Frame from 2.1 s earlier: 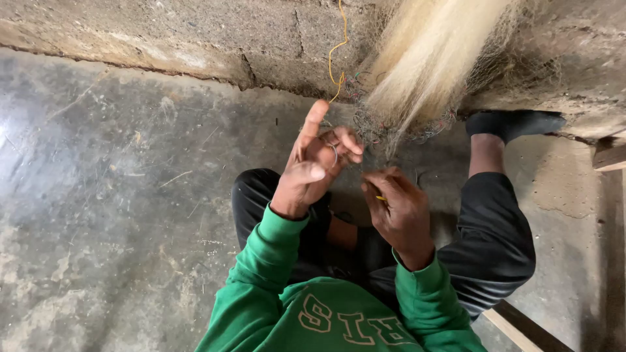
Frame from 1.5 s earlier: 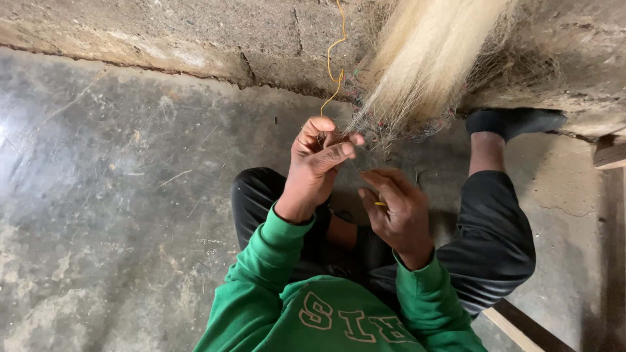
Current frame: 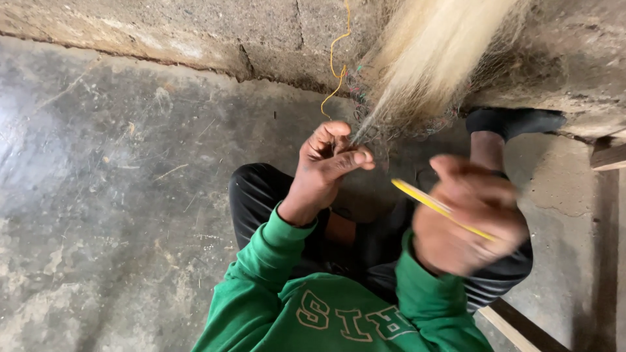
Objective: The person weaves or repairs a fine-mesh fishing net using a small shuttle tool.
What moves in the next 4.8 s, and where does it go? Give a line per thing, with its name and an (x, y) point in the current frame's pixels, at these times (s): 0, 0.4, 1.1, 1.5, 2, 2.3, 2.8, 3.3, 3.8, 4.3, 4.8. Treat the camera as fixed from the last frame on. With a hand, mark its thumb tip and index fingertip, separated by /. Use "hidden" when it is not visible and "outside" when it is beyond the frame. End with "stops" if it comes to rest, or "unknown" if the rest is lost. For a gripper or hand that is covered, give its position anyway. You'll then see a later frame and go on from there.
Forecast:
yellow netting shuttle: (442, 209) (420, 186) (344, 230) (388, 172) (383, 196) (396, 207) (395, 201) (487, 205) (388, 229) (379, 237) (382, 275)
cream fine-mesh fishing net: (428, 66) (433, 65) (431, 68) (431, 70) (431, 69) (432, 67) (433, 68) (433, 66) (435, 68) (436, 67) (443, 69)
left hand: (363, 158)/(350, 133) (355, 159)/(343, 129) (368, 182)/(363, 144) (366, 181)/(359, 143) (371, 177)/(365, 144) (360, 163)/(347, 135) (361, 152)/(348, 129) (354, 149)/(339, 125) (354, 154)/(344, 127) (359, 165)/(349, 136) (384, 191)/(364, 180)
right hand: (481, 192)/(462, 181) (404, 195)/(404, 179) (327, 251)/(323, 212) (388, 177)/(383, 162) (372, 190)/(371, 179) (379, 208)/(383, 200) (381, 202)/(380, 195) (476, 209)/(466, 206) (371, 223)/(363, 214) (364, 231)/(353, 225) (360, 283)/(342, 260)

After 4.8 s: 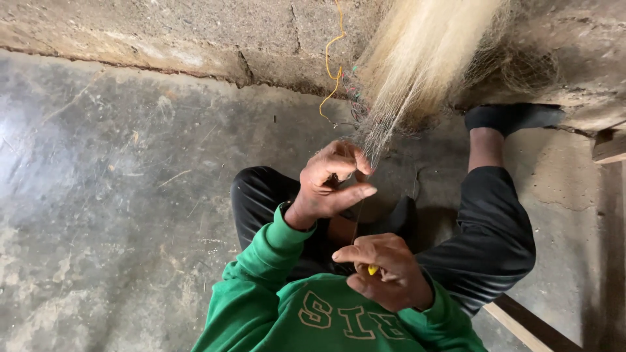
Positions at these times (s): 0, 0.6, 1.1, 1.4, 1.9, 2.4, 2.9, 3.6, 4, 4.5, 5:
yellow netting shuttle: (373, 270) (397, 173) (378, 162) (381, 159) (491, 176) (448, 151) (466, 189) (343, 239) (338, 231) (344, 151) (362, 173)
cream fine-mesh fishing net: (423, 68) (421, 66) (417, 69) (420, 67) (420, 67) (422, 69) (421, 71) (429, 73) (418, 75) (380, 70) (374, 71)
left hand: (372, 188)/(352, 178) (343, 146)/(343, 147) (353, 147)/(353, 153) (360, 148)/(359, 153) (359, 134)/(360, 141) (350, 135)/(346, 136) (345, 135)/(339, 132) (350, 159)/(339, 141) (315, 133)/(304, 122) (307, 133)/(301, 122) (284, 114)/(282, 104)
right hand: (351, 278)/(334, 257) (403, 174)/(397, 167) (383, 162)/(378, 160) (373, 166)/(380, 145) (521, 168)/(508, 168) (433, 138)/(436, 139) (460, 165)/(435, 159) (341, 221)/(317, 210) (332, 215)/(309, 206) (328, 128)/(343, 113) (346, 143)/(349, 151)

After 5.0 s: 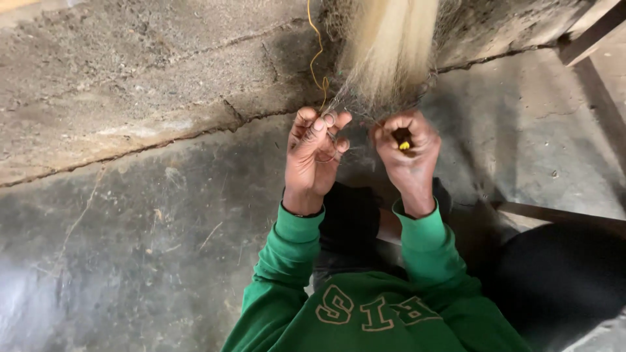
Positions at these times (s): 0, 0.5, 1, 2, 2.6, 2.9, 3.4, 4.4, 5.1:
yellow netting shuttle: (404, 146) (412, 160) (437, 152) (458, 161) (451, 162) (444, 162) (451, 171) (423, 212) (417, 128)
cream fine-mesh fishing net: (387, 57) (388, 58) (414, 65) (421, 64) (428, 57) (425, 54) (417, 55) (419, 47) (421, 46)
left hand: (322, 124)/(316, 116) (338, 129)/(332, 119) (361, 130)/(353, 121) (382, 133)/(375, 125) (373, 129)/(368, 116) (368, 130)/(361, 117) (355, 133)/(347, 121) (372, 144)/(351, 123) (388, 149)/(370, 125)
right hand: (378, 128)/(386, 133) (402, 139)/(380, 121) (416, 138)/(394, 130) (434, 140)/(418, 137) (424, 142)/(410, 137) (418, 142)/(401, 134) (428, 152)/(417, 136) (414, 231)/(388, 197) (429, 116)/(427, 125)

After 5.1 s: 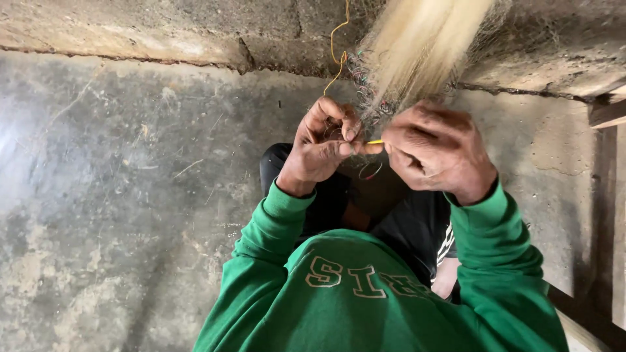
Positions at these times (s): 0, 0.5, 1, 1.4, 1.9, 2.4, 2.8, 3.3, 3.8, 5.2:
yellow netting shuttle: (379, 142) (374, 138) (275, 299) (291, 292) (396, 151) (394, 176) (371, 199) stops
cream fine-mesh fishing net: (416, 59) (419, 54) (429, 61) (432, 58) (428, 57) (428, 56) (429, 60) (434, 59) (435, 60) (430, 64)
left hand: (349, 152)/(340, 122) (374, 149)/(366, 121) (378, 151)/(366, 131) (376, 138)/(365, 129) (369, 147)/(360, 127) (381, 148)/(371, 134) (372, 137)/(368, 130) (383, 129)/(385, 122) (377, 143)/(375, 114) (375, 142)/(363, 119)
right hand: (395, 134)/(390, 143) (383, 140)/(381, 139) (278, 278)/(281, 283) (301, 286)/(289, 279) (403, 152)/(403, 152) (384, 178)/(390, 170) (371, 199)/(369, 191) (372, 197)/(369, 191) stops

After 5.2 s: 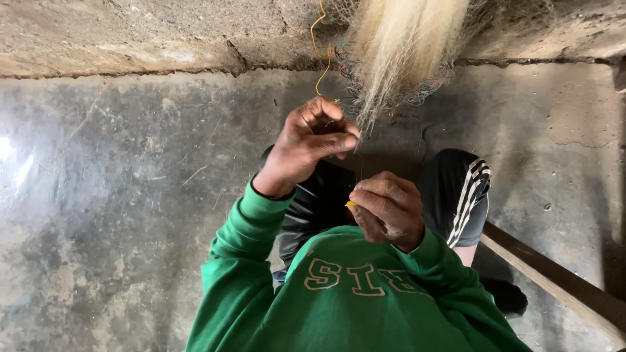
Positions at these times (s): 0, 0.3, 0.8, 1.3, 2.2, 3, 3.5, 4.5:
yellow netting shuttle: (351, 204) (352, 199) (344, 195) (328, 195) (309, 198) (299, 195) (297, 196) (307, 208)
left hand: (355, 144)/(339, 120) (338, 137)/(318, 125) (318, 136)/(305, 121) (306, 143)/(295, 122) (297, 137)/(288, 122) (295, 136)/(281, 116) (301, 140)/(287, 122) (306, 138)/(305, 131)
right hand: (354, 203)/(348, 195) (353, 200)/(350, 192) (343, 195)/(340, 188) (328, 195)/(325, 187) (308, 199)/(304, 190) (298, 195)/(294, 186) (295, 197)/(291, 189) (308, 202)/(307, 210)

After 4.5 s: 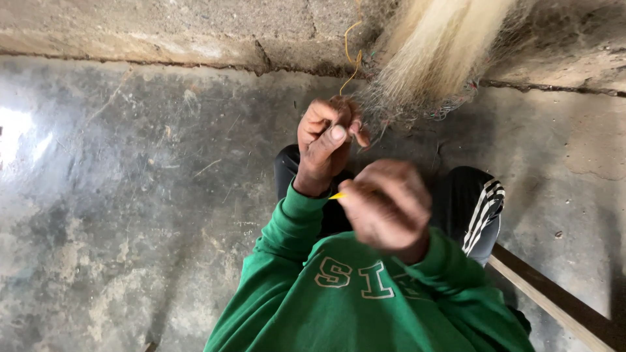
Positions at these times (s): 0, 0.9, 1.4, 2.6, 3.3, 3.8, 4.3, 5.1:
yellow netting shuttle: (339, 196) (417, 133) (530, 108) (369, 226) (370, 218) (391, 145) (393, 145) (420, 163)
cream fine-mesh fishing net: (438, 59) (437, 55) (438, 55) (432, 53) (439, 51) (441, 50) (443, 51) (464, 55)
left hand: (340, 132)/(337, 126) (344, 125)/(332, 111) (340, 124)/(329, 114) (337, 137)/(329, 120) (351, 162)/(337, 145) (348, 132)/(340, 130) (360, 136)/(354, 131) (383, 140)/(376, 136)
right hand: (341, 190)/(340, 197) (411, 128)/(417, 125) (531, 106)/(514, 107) (346, 223)/(321, 202) (353, 252)/(335, 195) (400, 142)/(397, 148) (404, 145)/(399, 148) (429, 160)/(427, 162)

